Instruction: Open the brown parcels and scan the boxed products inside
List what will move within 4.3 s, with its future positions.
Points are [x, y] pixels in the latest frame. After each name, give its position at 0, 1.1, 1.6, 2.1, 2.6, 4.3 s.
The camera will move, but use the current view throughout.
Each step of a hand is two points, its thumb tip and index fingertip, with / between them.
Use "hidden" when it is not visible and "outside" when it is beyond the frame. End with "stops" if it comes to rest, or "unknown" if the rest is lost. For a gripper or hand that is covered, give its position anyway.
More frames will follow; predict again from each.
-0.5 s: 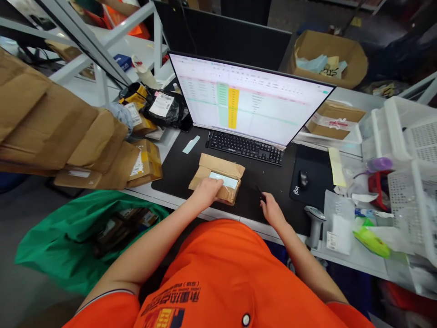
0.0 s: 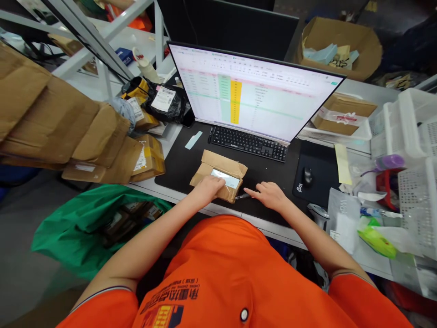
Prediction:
brown Sbeauty parcel: [220, 177] [203, 208] [207, 215] [203, 211] [202, 202] [183, 192]
pale blue product box: [226, 179] [201, 202] [203, 217] [198, 219] [202, 208] [252, 162]
black pen-shaped knife: [242, 196] [232, 186] [251, 176] [260, 181] stops
left hand: [216, 195]/[222, 188] [198, 193]/[205, 185] [204, 206]/[209, 197] [204, 191]/[196, 202] [200, 189]/[204, 182] [169, 191]/[162, 183]
right hand: [254, 193]/[246, 187] [237, 187]/[231, 183] [255, 178]/[252, 173] [218, 206]/[223, 176] [218, 211]/[222, 205] [257, 180]/[255, 170]

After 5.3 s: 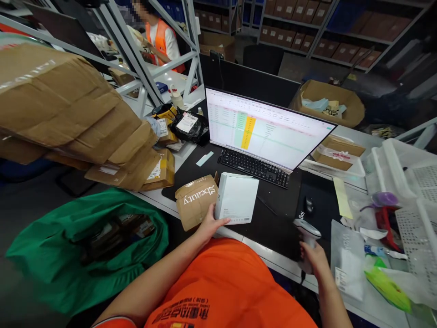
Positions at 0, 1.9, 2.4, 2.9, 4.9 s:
brown Sbeauty parcel: [197, 200] [199, 200] [204, 203] [195, 221] hidden
pale blue product box: [237, 198] hidden [313, 97] stops
grey handheld barcode scanner: [308, 235] [303, 226] [303, 226] [303, 226] hidden
left hand: [231, 217]/[221, 203] [188, 208]/[182, 206] [202, 215]/[195, 209] [183, 242]/[177, 233] unknown

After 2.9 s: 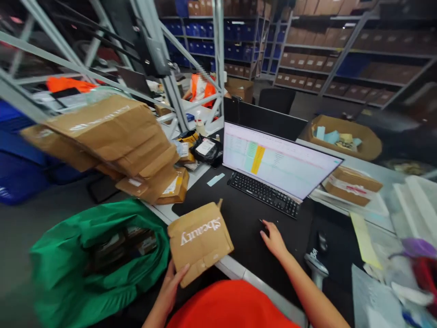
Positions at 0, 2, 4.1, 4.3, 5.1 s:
grey handheld barcode scanner: [317, 270] hidden [318, 274] [300, 260] [328, 285]
brown taped parcel with shipping label: [102, 125] hidden [223, 198] [231, 221] [237, 233]

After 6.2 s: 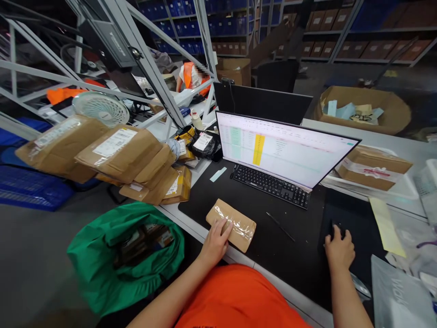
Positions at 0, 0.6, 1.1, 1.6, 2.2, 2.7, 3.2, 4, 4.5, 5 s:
black pen-shaped knife: [281, 227] [281, 227] [275, 219] [214, 213] [283, 241] stops
left hand: [222, 238]/[233, 223] [223, 237]/[231, 222] [224, 234]/[227, 225] [223, 235]/[225, 228] [224, 233]/[225, 228] [225, 235]/[223, 226] [229, 238]/[229, 221] [223, 227]/[226, 227] [219, 233]/[220, 237] [220, 234]/[219, 238]
right hand: [329, 234]/[335, 226] [327, 232]/[338, 225] [277, 226]/[276, 220] [224, 218]/[220, 213] [285, 248]/[282, 237] [231, 226]/[233, 209] [235, 218]/[235, 212] [242, 231]/[242, 220] [242, 225]/[240, 225] [217, 209]/[218, 206]

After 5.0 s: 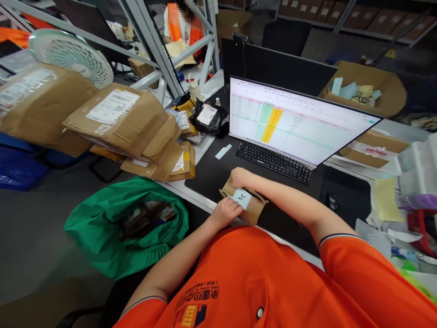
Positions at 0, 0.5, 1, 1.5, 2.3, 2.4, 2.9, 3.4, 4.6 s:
brown taped parcel with shipping label: [244, 200] [248, 196] [246, 196] [249, 193] [244, 197] [245, 199] [248, 199] [238, 198] [216, 173]
pale blue product box with black mark: [242, 198] [242, 198] [242, 198] [242, 198] [242, 198] [242, 198] [245, 195] [239, 195] [275, 194]
left hand: [239, 205]/[237, 210] [241, 208]/[238, 212] [240, 209]/[237, 211] [253, 220]/[258, 207] [254, 221]/[254, 220] [252, 229]/[252, 217] [226, 190]/[226, 189] [216, 184]/[218, 188] [235, 210]/[239, 203]
right hand: [234, 184]/[233, 181] [244, 179]/[239, 179] [242, 181]/[238, 178] [259, 193]/[269, 183] [260, 187]/[260, 186] [263, 191]/[268, 182] [262, 207]/[263, 206] [251, 212]/[255, 196] [292, 218]/[291, 213]

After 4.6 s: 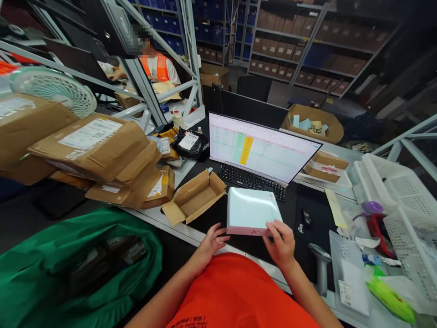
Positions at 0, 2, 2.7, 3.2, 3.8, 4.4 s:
pale blue product box with black mark: [253, 211] hidden [253, 231] [239, 228] [229, 219] [228, 220]
right hand: [269, 234]/[265, 227] [311, 257]/[320, 257] [270, 236]/[269, 221] [290, 213]/[297, 208] [305, 210]/[310, 208] [306, 212]/[310, 209]

